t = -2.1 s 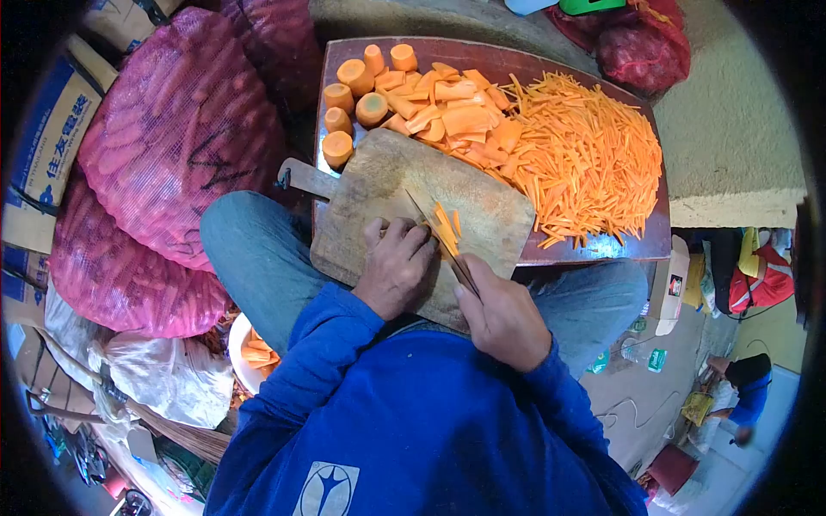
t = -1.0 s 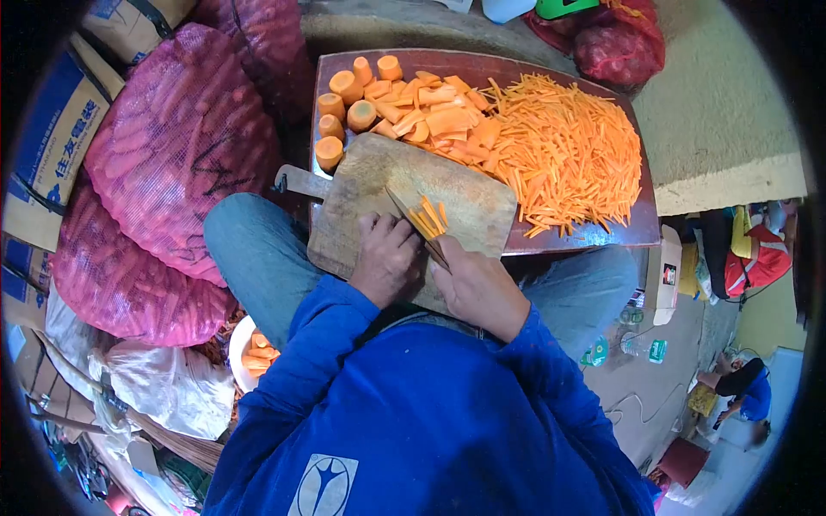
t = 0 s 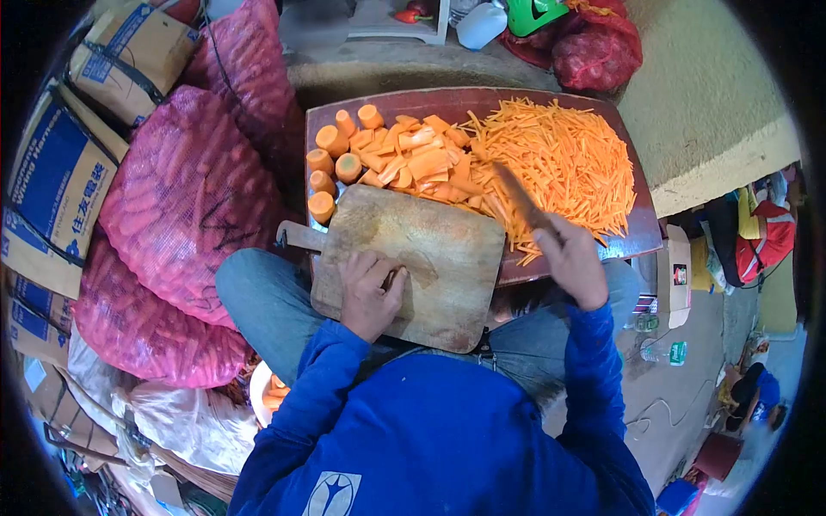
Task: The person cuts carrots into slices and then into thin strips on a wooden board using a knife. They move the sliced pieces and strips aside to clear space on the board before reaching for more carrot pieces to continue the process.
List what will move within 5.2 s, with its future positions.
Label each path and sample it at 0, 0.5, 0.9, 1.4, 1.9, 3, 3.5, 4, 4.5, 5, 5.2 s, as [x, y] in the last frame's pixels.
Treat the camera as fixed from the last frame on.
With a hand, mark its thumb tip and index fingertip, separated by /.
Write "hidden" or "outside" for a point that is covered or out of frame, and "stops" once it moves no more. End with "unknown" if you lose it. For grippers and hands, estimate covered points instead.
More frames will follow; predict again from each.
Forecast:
kitchen knife with wooden handle: [524, 204] [544, 185] [545, 180] [539, 183] [517, 203] [451, 265] [436, 255] [430, 253] [437, 264] [428, 253] [432, 261]
carrot slices cut into strips: hidden hidden hidden [464, 130] hidden [446, 262] [437, 253] stops
left hand: [401, 274]/[399, 269] [455, 163]/[456, 147] [465, 129]/[473, 111] [469, 128]/[471, 119] [448, 237]/[449, 235] [429, 286]/[440, 261] [428, 282]/[436, 261] [428, 280]/[434, 259] [424, 282]/[429, 261] stops
right hand: [537, 230]/[539, 217] [557, 201]/[545, 198] [555, 197]/[548, 207] [547, 201]/[544, 215] [533, 231]/[526, 231] [468, 307]/[472, 285] [455, 296]/[460, 277] [450, 296]/[454, 272] [456, 304]/[456, 277] [449, 292]/[451, 270] [456, 300]/[452, 283]

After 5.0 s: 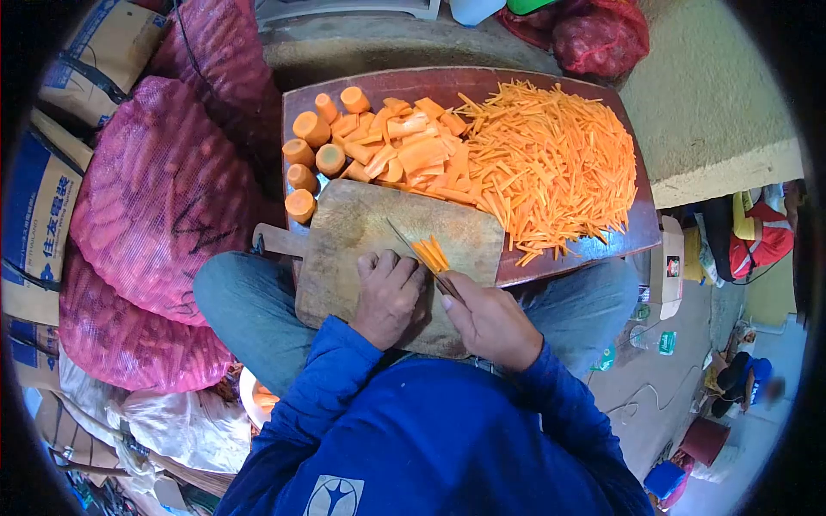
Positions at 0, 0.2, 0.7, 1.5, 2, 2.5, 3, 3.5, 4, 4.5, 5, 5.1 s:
kitchen knife with wooden handle: [423, 261] [428, 269] [424, 257] [483, 253] [533, 197] [525, 209] [515, 211] [494, 235] [471, 300] [456, 299] [437, 278] [419, 261]
carrot slices cut into strips: hidden hidden hidden hidden [421, 156] [426, 154] [421, 155] [443, 258] [435, 275] [434, 275] [430, 267] [427, 263]
left hand: [420, 289]/[425, 267] [419, 289]/[423, 273] [419, 281]/[422, 272] [410, 270]/[410, 270] [413, 270]/[413, 261] [421, 172]/[425, 140] [417, 174]/[420, 134] [428, 263]/[442, 239] [416, 309]/[437, 288] [420, 311]/[434, 282] [421, 301]/[435, 276] [419, 301]/[434, 275]
right hand: [448, 304]/[449, 278] [455, 314]/[450, 293] [440, 299]/[447, 286] [506, 280]/[501, 268] [547, 218]/[536, 220] [543, 229]/[529, 222] [526, 236]/[514, 227] [514, 266]/[500, 249] [492, 343]/[490, 327] [471, 346]/[476, 315] [457, 329]/[460, 301] [446, 311]/[447, 283]

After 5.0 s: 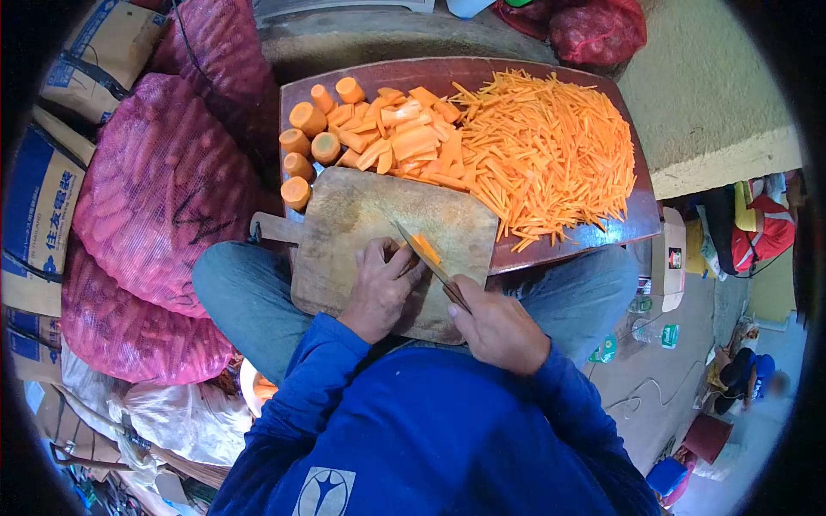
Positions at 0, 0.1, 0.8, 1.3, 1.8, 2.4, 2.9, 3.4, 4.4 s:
kitchen knife with wooden handle: [430, 262] [412, 244] [417, 254] [425, 264] [423, 269] [405, 253] [411, 260] [411, 267] [420, 267]
left hand: [415, 286]/[429, 261] [413, 286]/[428, 259] [412, 282]/[418, 260] [407, 281]/[414, 259] [407, 282]/[415, 258] [403, 284]/[407, 263] [403, 285]/[405, 265] [402, 285]/[403, 265] [382, 261]/[383, 255]
right hand: [449, 312]/[454, 285] [438, 295]/[440, 267] [441, 304]/[445, 278] [449, 314]/[451, 289] [448, 315]/[447, 294] [432, 297]/[431, 273] [440, 304]/[438, 281] [436, 310]/[436, 288] [447, 305]/[442, 291]

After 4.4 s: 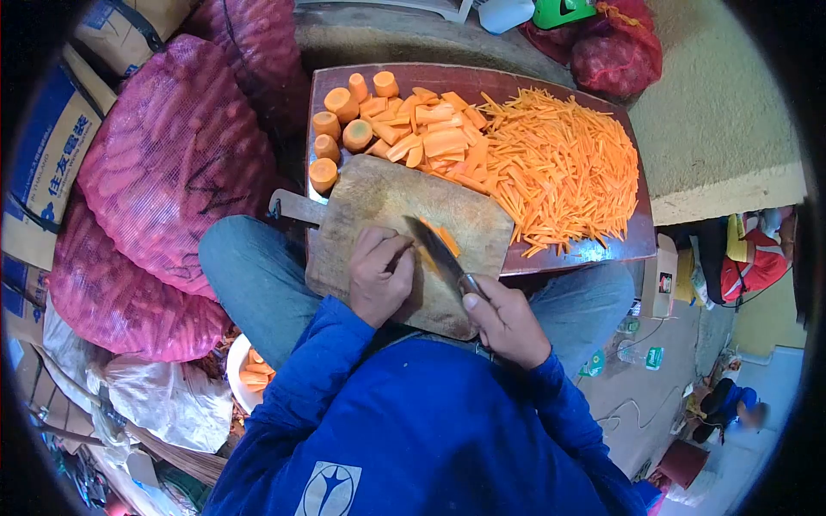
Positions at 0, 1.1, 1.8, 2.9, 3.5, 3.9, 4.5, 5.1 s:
kitchen knife with wooden handle: [443, 258] [455, 265] [570, 177] [566, 199] [528, 204] [554, 191] [581, 170] [619, 178]
left hand: [406, 249]/[408, 243] [408, 249]/[409, 244] [429, 249]/[432, 240] [561, 145]/[565, 121] [512, 192]/[513, 167] [537, 178]/[535, 149] [545, 181]/[543, 137] [550, 176]/[553, 155]
right hand: [467, 296]/[461, 284] [485, 302]/[478, 286] [574, 214]/[581, 196] [562, 234]/[575, 216] [534, 249]/[544, 225] [557, 231]/[568, 207] [586, 202]/[583, 192] [635, 200]/[618, 185]

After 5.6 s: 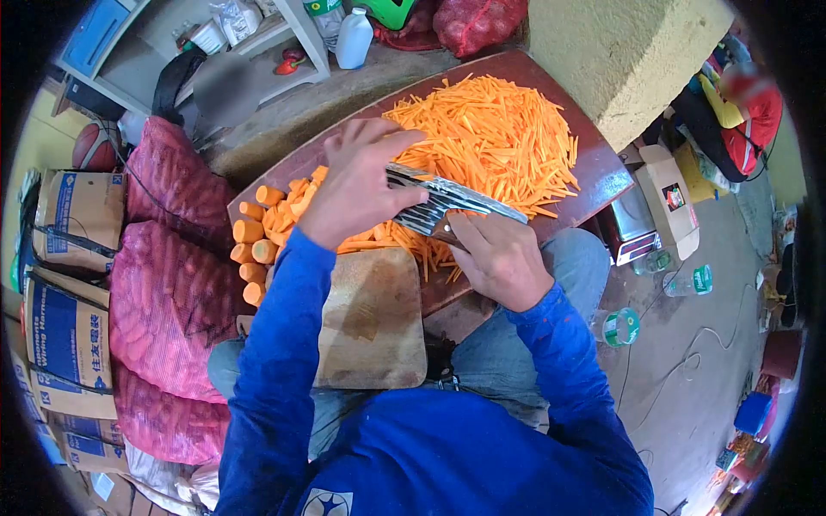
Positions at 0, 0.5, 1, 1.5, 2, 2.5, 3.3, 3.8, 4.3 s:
kitchen knife with wooden handle: [445, 208] [452, 210] [419, 208] [374, 281] [362, 313] [355, 320] [341, 318] stops
carrot slices cut into strips: hidden [333, 177] [341, 190] [350, 310] stops
left hand: [416, 192]/[419, 141] [347, 183]/[346, 163] [355, 211]/[346, 202] [357, 327]/[350, 316] [355, 335]/[351, 316] [354, 340]/[360, 320] [353, 336]/[348, 319] stops
right hand: [457, 248]/[455, 222] [460, 240]/[462, 216] [447, 243]/[448, 224] [408, 311]/[401, 295] [389, 346]/[387, 323] [381, 358]/[375, 330] [366, 350]/[362, 326] stops

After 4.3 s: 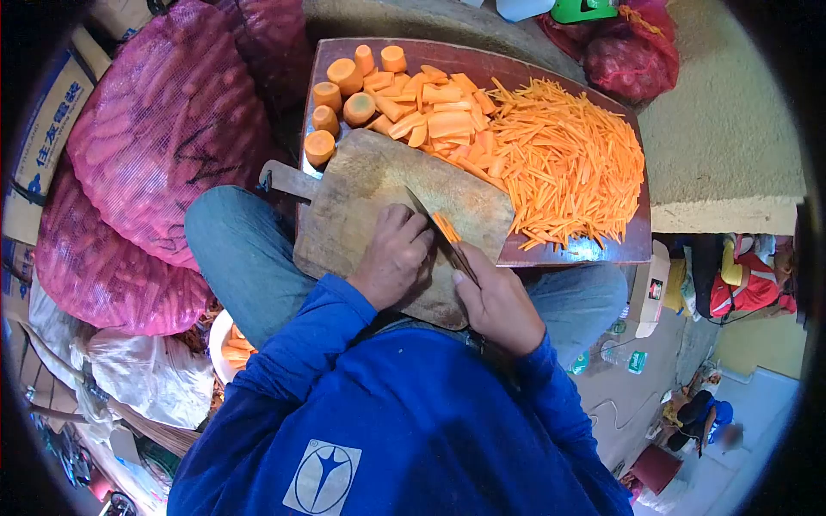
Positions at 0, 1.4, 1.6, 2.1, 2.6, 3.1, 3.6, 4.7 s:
kitchen knife with wooden handle: [439, 232] [511, 236] [510, 233] [507, 235] [495, 234] [478, 246] [448, 217] [426, 208]
carrot slices cut into strips: hidden [453, 122] [452, 123] [457, 126] [443, 207] [439, 211] [442, 209] [433, 200]
left hand: [425, 253]/[433, 233] [443, 138]/[457, 105] [437, 139]/[454, 107] [446, 141]/[458, 105] [411, 217]/[439, 201] [418, 243]/[444, 220] [427, 239]/[439, 218] [422, 240]/[426, 226]
right hand: [456, 275]/[456, 247] [520, 276]/[519, 248] [517, 275]/[515, 247] [511, 276]/[510, 254] [503, 275]/[502, 253] [490, 294]/[492, 274] [460, 272]/[467, 241] [444, 260]/[448, 230]

